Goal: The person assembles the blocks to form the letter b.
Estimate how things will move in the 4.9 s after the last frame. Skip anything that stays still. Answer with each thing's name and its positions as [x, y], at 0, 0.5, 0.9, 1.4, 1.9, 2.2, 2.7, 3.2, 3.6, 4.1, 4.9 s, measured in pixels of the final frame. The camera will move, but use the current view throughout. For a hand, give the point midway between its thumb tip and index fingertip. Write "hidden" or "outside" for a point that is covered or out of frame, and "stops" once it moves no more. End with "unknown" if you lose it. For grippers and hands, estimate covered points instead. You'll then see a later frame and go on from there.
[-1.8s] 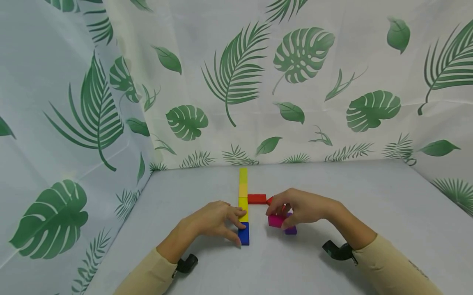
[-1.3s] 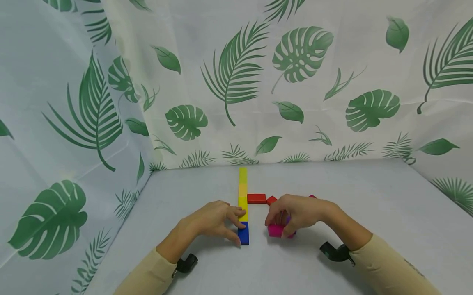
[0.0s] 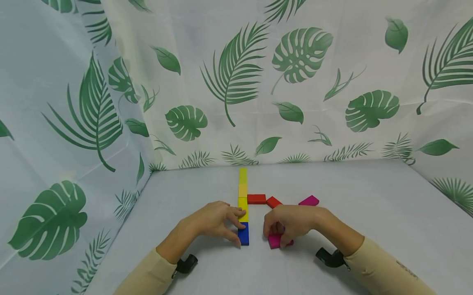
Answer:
right hand: [280, 243] [280, 243] [281, 243] [283, 244] [282, 242] [275, 225] [275, 202] [284, 193] [291, 193] [298, 195] [305, 205]

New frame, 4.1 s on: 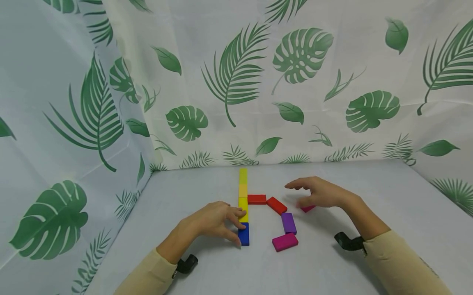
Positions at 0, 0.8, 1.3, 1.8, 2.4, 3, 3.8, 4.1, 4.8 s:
magenta rectangular block: [307, 207] [307, 207] [306, 203] [307, 202] [304, 204] [293, 198] [277, 203] [272, 204] [267, 212]
right hand: [299, 196] [306, 205] [307, 207] [309, 208] [307, 205] [295, 198] [278, 202] [274, 204] [269, 211]

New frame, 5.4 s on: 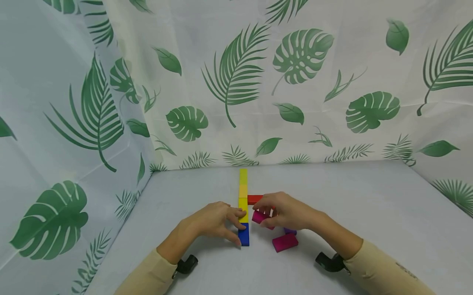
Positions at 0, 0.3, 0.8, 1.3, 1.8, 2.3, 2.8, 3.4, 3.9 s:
magenta rectangular block: [262, 219] [260, 225] [259, 234] [260, 238] [259, 239] stops
right hand: [265, 218] [262, 224] [260, 232] [259, 237] [260, 238] stops

